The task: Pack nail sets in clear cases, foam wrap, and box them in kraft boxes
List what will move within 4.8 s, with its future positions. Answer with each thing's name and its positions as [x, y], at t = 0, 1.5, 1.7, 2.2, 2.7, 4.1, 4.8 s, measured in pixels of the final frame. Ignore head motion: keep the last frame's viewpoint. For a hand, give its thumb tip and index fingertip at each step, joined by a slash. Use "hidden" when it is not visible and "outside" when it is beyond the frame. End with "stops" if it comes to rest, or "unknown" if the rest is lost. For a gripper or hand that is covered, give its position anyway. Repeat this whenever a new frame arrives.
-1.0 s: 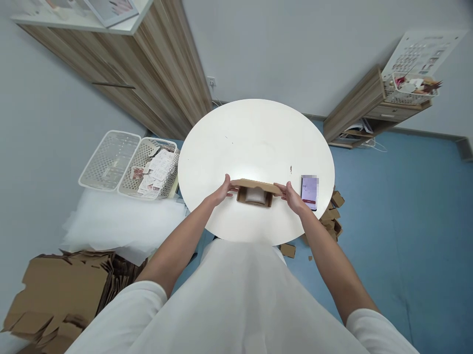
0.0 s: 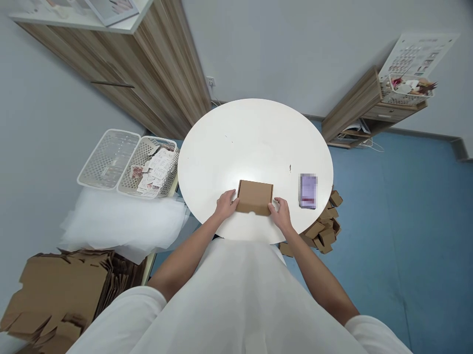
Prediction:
kraft cardboard box: [254, 197] [254, 194] [254, 194] [253, 194] [253, 207] [379, 248] [366, 245]
left hand: [237, 200]/[236, 191] [237, 185]/[240, 191] [236, 185]/[240, 189] [237, 192]/[241, 189] [238, 210]/[234, 207] [360, 250]/[359, 224] [308, 221]/[304, 200]
right hand: [270, 205]/[274, 199] [272, 192]/[269, 187] [273, 193]/[270, 187] [272, 198]/[270, 191] [267, 216]/[269, 211] [390, 267]/[397, 266] [338, 230]/[336, 220]

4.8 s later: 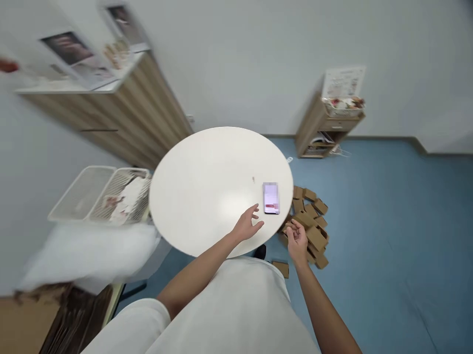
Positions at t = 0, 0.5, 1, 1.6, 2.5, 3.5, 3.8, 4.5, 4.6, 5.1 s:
card of press-on nails: hidden hidden hidden [129, 199] [103, 211] [105, 208] [148, 211] [188, 222] stops
left hand: [262, 223]/[259, 205] [155, 237]/[155, 229] [112, 231]/[111, 228] [134, 206]/[134, 203] [98, 215]/[96, 213] [105, 210]/[105, 207] [148, 211]/[150, 207] [190, 221]/[198, 221] [187, 220]/[194, 221] [182, 218]/[190, 219]
right hand: [290, 228]/[293, 220] [179, 216]/[184, 211] [128, 207]/[132, 205] [138, 198]/[138, 193] [120, 216]/[119, 199] [119, 213]/[123, 194] [155, 210]/[162, 205] [193, 229]/[195, 223] [196, 227]/[198, 221] [192, 231]/[200, 209]

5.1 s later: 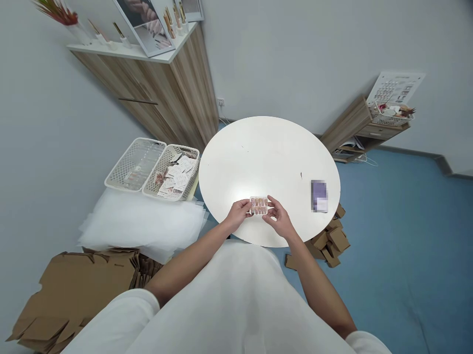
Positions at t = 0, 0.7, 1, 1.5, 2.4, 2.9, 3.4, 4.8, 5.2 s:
card of press-on nails: [259, 206] [225, 194] [217, 192] [217, 193] [215, 185] stops
left hand: [254, 203]/[257, 205] [220, 201]/[220, 189] [212, 198]/[213, 188] [213, 200]/[214, 189] [210, 199]/[212, 190] [211, 201]/[212, 190] [208, 208]/[209, 198] [124, 200]/[123, 187] [133, 183]/[136, 176]
right hand: [264, 216]/[268, 196] [228, 201]/[231, 185] [218, 198]/[223, 186] [222, 199]/[224, 188] [215, 202]/[216, 191] [214, 203]/[217, 190] [230, 209]/[228, 199] [153, 190]/[146, 186] [146, 185]/[140, 184]

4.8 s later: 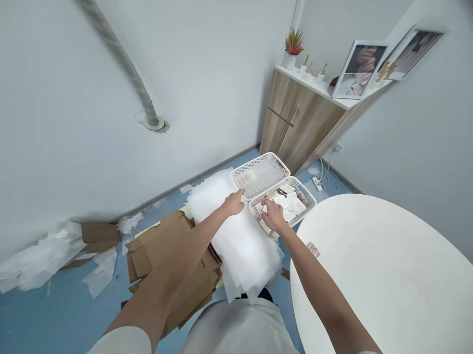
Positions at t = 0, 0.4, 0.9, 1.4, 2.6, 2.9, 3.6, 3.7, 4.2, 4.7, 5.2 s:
clear plastic hinged case: hidden hidden hidden [252, 188] [263, 207] [288, 271] outside outside outside outside outside
left hand: [241, 202]/[245, 189] [246, 185]/[251, 179] [251, 185]/[251, 183] [251, 185]/[251, 183] [260, 211]/[259, 200] [284, 269]/[284, 252] outside outside outside outside outside
right hand: [265, 212]/[261, 203] [257, 197]/[252, 191] [258, 198]/[252, 190] [259, 195]/[255, 186] [275, 206]/[280, 200] [311, 274]/[309, 265] outside outside outside outside outside

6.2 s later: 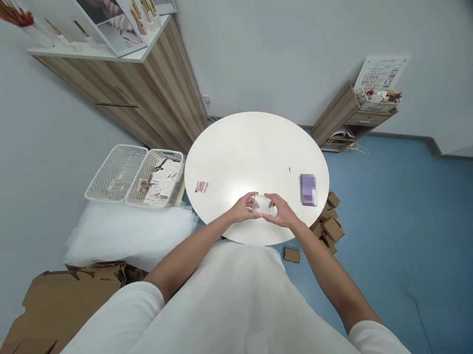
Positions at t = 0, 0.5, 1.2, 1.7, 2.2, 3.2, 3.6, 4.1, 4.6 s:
left hand: [261, 217]/[260, 195] [262, 212]/[260, 199] [254, 210]/[251, 204] [252, 215]/[251, 207] [252, 219]/[251, 215] [248, 222]/[247, 213] [206, 205]/[205, 198] [198, 195]/[198, 181] [198, 195]/[200, 183]
right hand: [264, 217]/[263, 197] [266, 204]/[262, 200] [269, 203]/[266, 199] [265, 218]/[265, 207] [264, 220]/[264, 208] [264, 221]/[264, 211] [233, 211]/[232, 203] [209, 194]/[211, 184] [209, 195]/[210, 184]

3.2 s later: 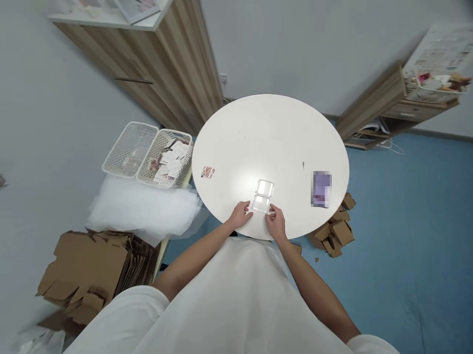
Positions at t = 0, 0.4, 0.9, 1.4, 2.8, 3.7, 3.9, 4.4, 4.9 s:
card of press-on nails: [208, 172] [208, 172] [207, 173] [207, 173] [234, 189] [262, 203] [261, 203] [261, 203] [257, 205]
left hand: [250, 213]/[250, 204] [210, 190]/[210, 183] [203, 180]/[205, 165] [203, 180]/[206, 167] [230, 197]/[233, 182] [255, 212]/[259, 195] [254, 212]/[257, 193] [251, 210]/[250, 199] [252, 207]/[253, 202]
right hand: [266, 214]/[268, 204] [236, 200]/[236, 192] [214, 180]/[217, 169] [214, 181]/[216, 170] [240, 199]/[243, 182] [266, 212]/[266, 198] [267, 212]/[267, 197] [266, 213]/[272, 200] [264, 211]/[266, 202]

